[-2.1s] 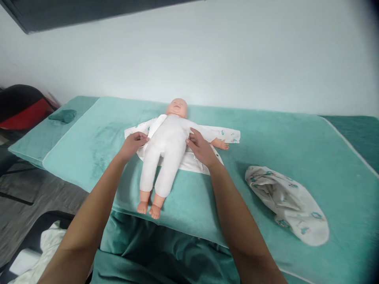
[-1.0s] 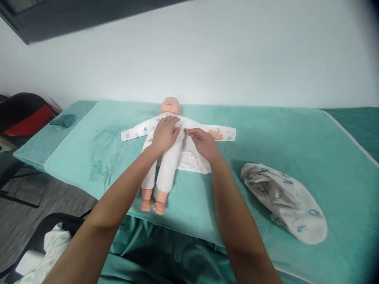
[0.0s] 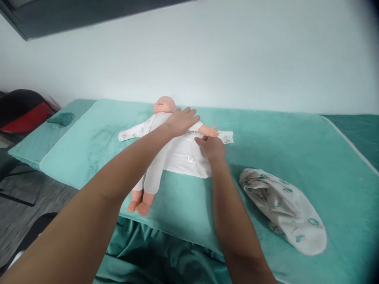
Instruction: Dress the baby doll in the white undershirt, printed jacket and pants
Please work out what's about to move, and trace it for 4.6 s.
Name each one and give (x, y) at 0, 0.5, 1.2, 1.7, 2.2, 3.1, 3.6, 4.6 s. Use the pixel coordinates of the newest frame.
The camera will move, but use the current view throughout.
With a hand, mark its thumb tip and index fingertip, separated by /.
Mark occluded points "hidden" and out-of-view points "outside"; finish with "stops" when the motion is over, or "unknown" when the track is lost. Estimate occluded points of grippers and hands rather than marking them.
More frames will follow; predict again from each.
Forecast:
printed baby jacket: (182, 148) (181, 149) (178, 144) (161, 138) (160, 139) (148, 140) (128, 137) (144, 141)
left hand: (184, 123)/(193, 121) (177, 123)/(186, 125) (190, 131)/(195, 126) (163, 117)/(163, 117) (164, 122)/(158, 124) (143, 137)/(144, 140) (138, 135)/(138, 137) (121, 137)/(122, 130)
right hand: (196, 138)/(201, 143) (196, 142)/(205, 144) (187, 138)/(188, 132) (166, 158)/(161, 146) (168, 158)/(162, 152) (176, 141)/(179, 149) (177, 141)/(180, 149) (183, 143)/(184, 144)

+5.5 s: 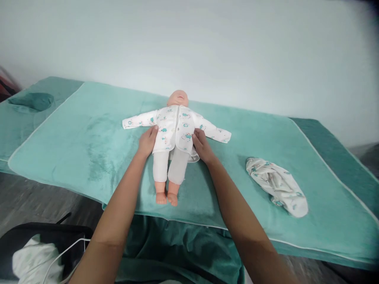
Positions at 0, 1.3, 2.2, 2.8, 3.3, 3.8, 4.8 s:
printed baby jacket: (176, 129) (179, 121) (179, 137) stops
printed baby pants: (277, 185) (277, 185) (217, 178) (160, 171) (163, 178) (150, 148) (117, 190)
right hand: (193, 135)/(191, 130) (197, 140)/(200, 134) unknown

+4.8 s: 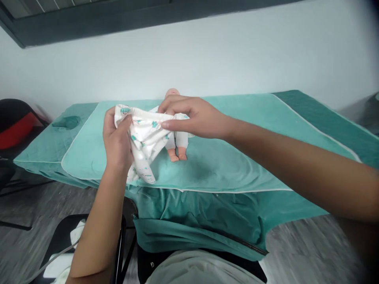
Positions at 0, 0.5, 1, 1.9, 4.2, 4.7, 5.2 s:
printed baby pants: (144, 140) (174, 153) (171, 143) (168, 157) (189, 147) (192, 138) (188, 132)
left hand: (132, 113)/(126, 113) (167, 120)/(162, 121) (179, 138)/(174, 130) (163, 144)/(164, 138) (195, 145)/(194, 132) (185, 127)/(188, 121) (181, 121)/(182, 117)
right hand: (160, 130)/(169, 129) (155, 112)/(168, 118) (161, 106)/(170, 115) (171, 138)/(168, 144) (195, 138)/(192, 138) (198, 131)/(194, 129) (194, 121)/(194, 121)

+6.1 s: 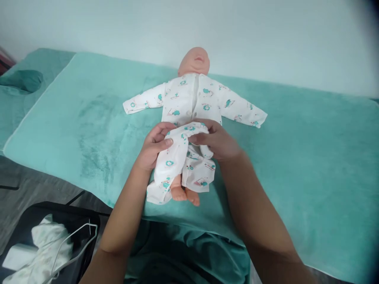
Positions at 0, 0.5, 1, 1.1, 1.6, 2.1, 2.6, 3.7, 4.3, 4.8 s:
printed baby pants: (182, 159) (180, 161) (187, 161) (188, 160) (176, 163) (187, 157) (183, 164) (186, 174) (196, 200) (189, 202)
left hand: (175, 142)/(173, 130) (173, 135)/(168, 126) (179, 151)/(177, 124) (183, 159)/(180, 124) (165, 133)/(165, 126) (188, 156)/(180, 133) (173, 156)/(168, 144) (181, 150)/(181, 144) (183, 202)/(176, 186) (173, 208)/(167, 198)
right hand: (185, 141)/(186, 136) (182, 157)/(178, 148) (186, 135)/(183, 135) (187, 131)/(183, 133) (176, 172)/(175, 164) (189, 135)/(182, 139) (186, 173)/(180, 158) (183, 162)/(176, 148) (186, 172)/(180, 168) (188, 175)/(188, 176)

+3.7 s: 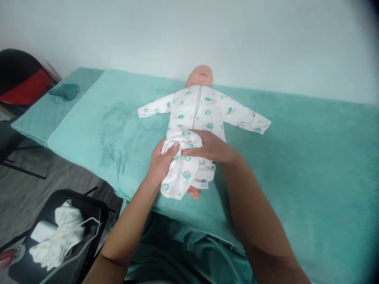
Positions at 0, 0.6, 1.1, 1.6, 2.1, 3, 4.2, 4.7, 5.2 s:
printed baby pants: (184, 164) (191, 188) (186, 190) (182, 191) (182, 191) (182, 177) (183, 166) (183, 165) (184, 162)
left hand: (179, 142)/(181, 140) (178, 184)/(175, 174) (172, 192)/(168, 186) (165, 194)/(162, 185) (169, 194)/(164, 188) (159, 166)/(158, 161) (157, 149)/(153, 151) (163, 164)/(163, 175) (158, 148)/(156, 156)
right hand: (182, 154)/(178, 144) (186, 165)/(181, 162) (188, 169)/(188, 170) (187, 168)/(187, 170) (184, 171)/(182, 172) (184, 168)/(186, 164) (182, 150)/(188, 149) stops

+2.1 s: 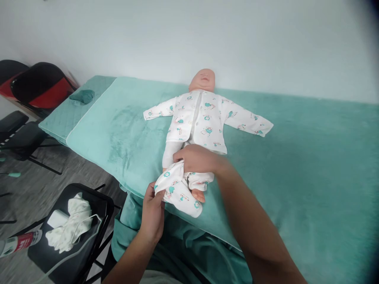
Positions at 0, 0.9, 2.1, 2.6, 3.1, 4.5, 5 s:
printed baby pants: (180, 186) (181, 173) (181, 163) (181, 162) (183, 159) (179, 159) (179, 157)
left hand: (167, 188)/(164, 182) (160, 163)/(160, 158) (158, 147)/(156, 149) (163, 160)/(164, 172) (160, 147)/(158, 154) (170, 143)/(161, 143) (164, 142)/(162, 133)
right hand: (182, 168)/(181, 169) (182, 164)/(184, 161) (181, 148)/(186, 147) (180, 148)/(187, 146) (181, 148)/(187, 147) (179, 149)/(180, 149) (182, 146)/(184, 144)

